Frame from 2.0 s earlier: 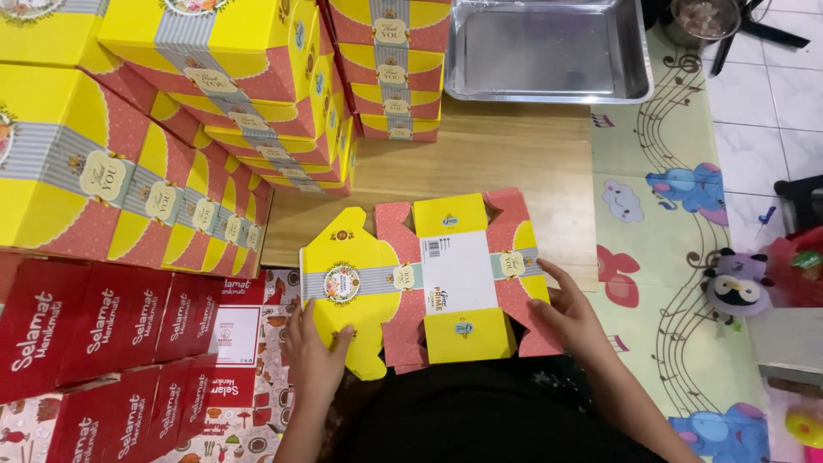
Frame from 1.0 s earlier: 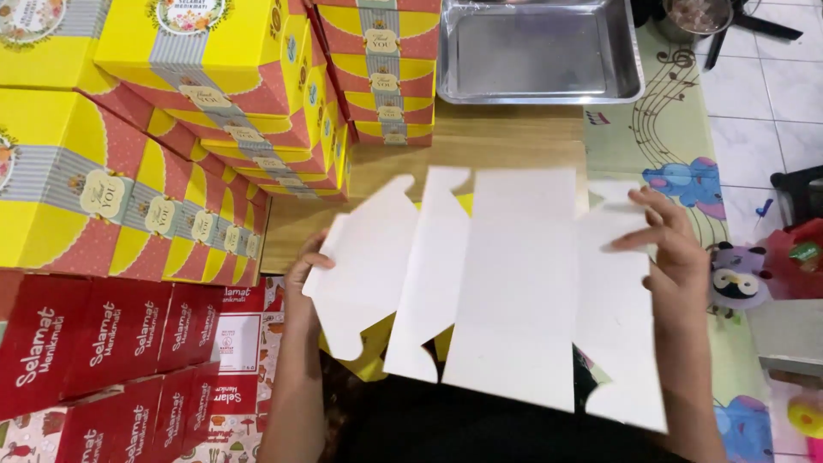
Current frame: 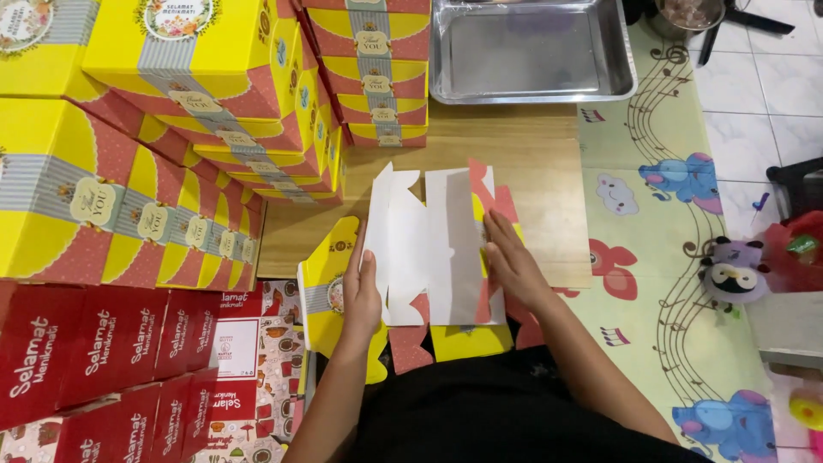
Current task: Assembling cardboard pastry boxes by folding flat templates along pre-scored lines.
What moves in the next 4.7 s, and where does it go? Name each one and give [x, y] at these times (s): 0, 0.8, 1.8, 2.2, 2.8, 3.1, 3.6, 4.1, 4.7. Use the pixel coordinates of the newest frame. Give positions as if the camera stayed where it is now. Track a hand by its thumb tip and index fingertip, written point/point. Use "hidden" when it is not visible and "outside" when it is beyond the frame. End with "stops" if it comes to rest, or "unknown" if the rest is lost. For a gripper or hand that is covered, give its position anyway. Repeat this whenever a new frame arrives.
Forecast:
yellow and pink pastry box: [437, 247] [444, 237] [443, 236] [458, 246] [455, 248] [454, 246] [462, 245] stops
left hand: [365, 250]/[361, 220] [453, 248]/[440, 217] [446, 219]/[415, 190] [453, 224]/[417, 198] [373, 237]/[368, 211] [375, 254]/[372, 222] [421, 234]/[389, 202] [421, 234]/[395, 206] [420, 235]/[395, 208]
right hand: [489, 247]/[484, 217] [477, 249]/[467, 218] [473, 265]/[479, 233] [463, 270]/[451, 250] [466, 273]/[459, 243] [492, 268]/[484, 239] [491, 271]/[483, 239] [524, 298]/[507, 269] [480, 253]/[489, 223]

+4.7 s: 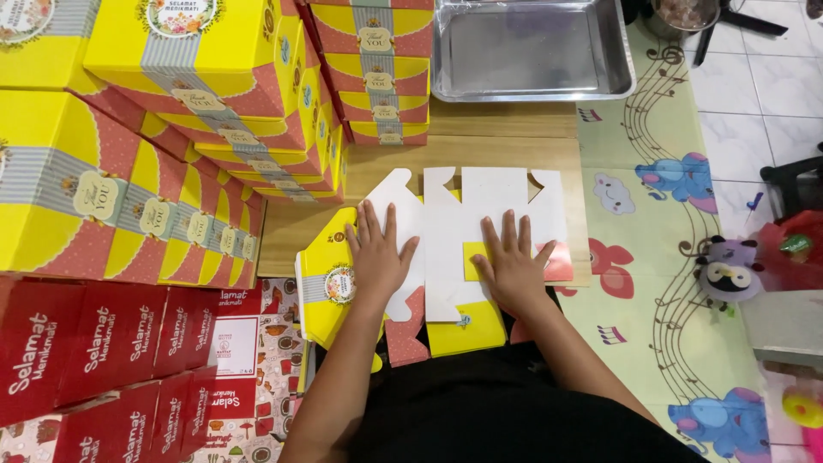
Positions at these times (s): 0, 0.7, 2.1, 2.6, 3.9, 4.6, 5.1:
left hand: [417, 234]/[392, 208] [444, 295]/[443, 258] [415, 279]/[412, 243] [433, 215]/[400, 183] [399, 229]/[408, 199] [432, 227]/[432, 201] [475, 241]/[447, 203]
right hand: [478, 252]/[486, 222] [463, 258]/[481, 220] [451, 270]/[481, 220] [453, 270]/[483, 219] [453, 268]/[483, 218] [454, 269]/[483, 219] [475, 251]/[482, 221]

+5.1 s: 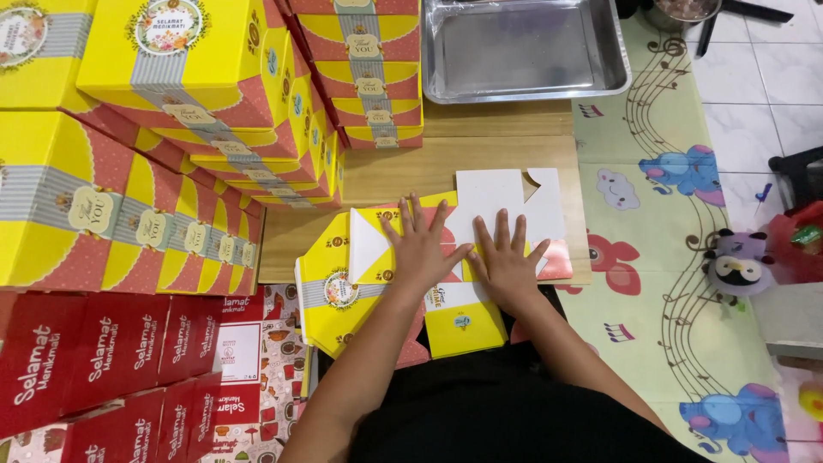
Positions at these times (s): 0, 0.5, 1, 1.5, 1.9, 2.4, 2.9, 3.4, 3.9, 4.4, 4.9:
yellow and pink pastry box: [460, 233] [464, 234] [464, 235] [462, 236] [463, 241] [463, 242] [462, 244] [465, 242] [443, 240] [443, 235] [434, 235]
left hand: [471, 241]/[443, 203] [472, 241]/[444, 202] [470, 241]/[444, 201] [471, 241]/[444, 201] [471, 243]/[445, 202] [471, 244]/[444, 203] [472, 244]/[445, 201] [475, 254]/[459, 226] [479, 253]/[469, 241] [474, 259]/[480, 251] [411, 278]/[415, 263]
right hand: [473, 251]/[479, 221] [527, 198]/[556, 172] [550, 221]/[553, 209] [534, 195]/[527, 195] [516, 218]/[503, 209] [482, 229]/[468, 209] [520, 240]/[532, 203] [556, 271]/[562, 264] [489, 282]/[481, 281] [500, 254]/[504, 253] [492, 260]/[489, 262]

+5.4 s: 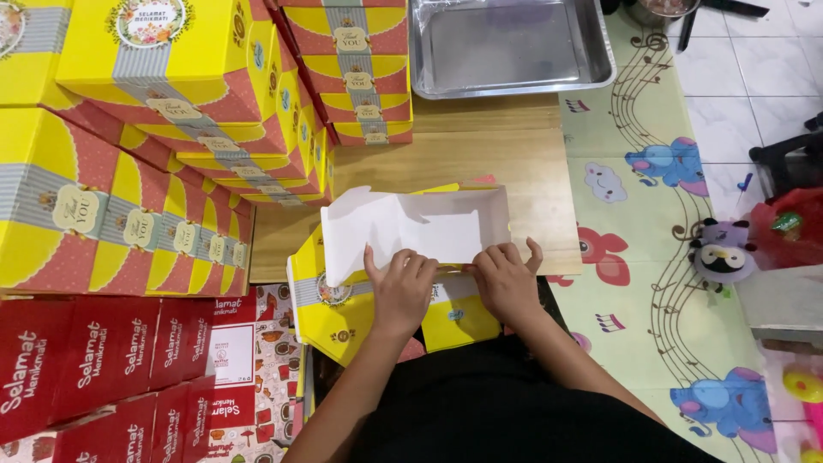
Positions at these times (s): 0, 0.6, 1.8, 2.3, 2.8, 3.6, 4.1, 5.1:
yellow and pink pastry box: [422, 231] [430, 227] [455, 209] [455, 210] [458, 209] [459, 213] [455, 213] [441, 219]
left hand: [430, 271]/[435, 265] [455, 283]/[465, 281] [421, 258]/[417, 252] [412, 244]/[408, 240] [425, 269]/[422, 264] [423, 275]/[421, 272] [408, 258]/[403, 260] [377, 236]/[364, 218]
right hand: [468, 263]/[477, 270] [488, 263]/[483, 247] [461, 244]/[458, 240] [482, 242]/[478, 241] [447, 252]/[449, 252] [443, 260]/[447, 264] [449, 259]/[442, 255] [486, 246]/[501, 229]

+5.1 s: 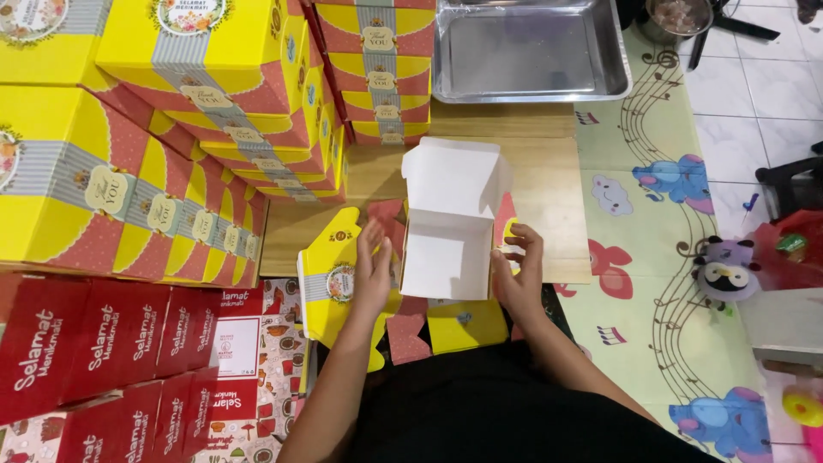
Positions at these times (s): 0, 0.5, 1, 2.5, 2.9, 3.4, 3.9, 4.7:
yellow and pink pastry box: [451, 221] [439, 220] [439, 221] [446, 244] [446, 246] [447, 239] [436, 225] [439, 229]
left hand: [388, 235]/[375, 217] [411, 230]/[384, 211] [425, 247]/[397, 223] [394, 250]/[399, 209] [405, 268]/[407, 223] [415, 258]/[407, 216] [392, 228]/[398, 191] [399, 250]/[397, 209]
right hand: [496, 250]/[512, 233] [477, 236]/[480, 199] [474, 239]/[473, 209] [500, 236]/[489, 208] [492, 258]/[486, 222] [485, 256]/[487, 214] [478, 230]/[475, 194] [475, 244]/[473, 203]

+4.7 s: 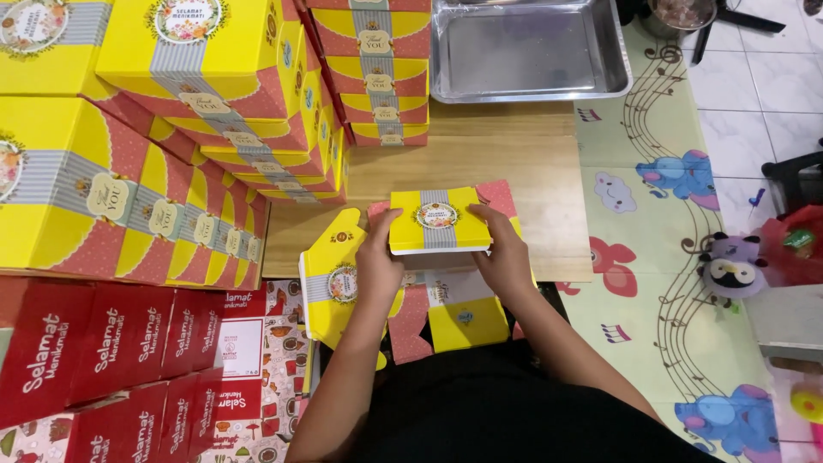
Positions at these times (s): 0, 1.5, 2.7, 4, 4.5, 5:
yellow and pink pastry box: [438, 229] [438, 238] [390, 166] [386, 171] stops
left hand: [399, 250]/[396, 210] [402, 282]/[403, 268] [365, 205]/[365, 191] [300, 309]/[291, 290] [304, 310]/[290, 285] [302, 303]/[281, 284]
right hand: [475, 244]/[472, 203] [481, 272]/[479, 267] [423, 197]/[426, 193] [562, 298]/[559, 263] [558, 308]/[555, 271] [544, 314]/[546, 277]

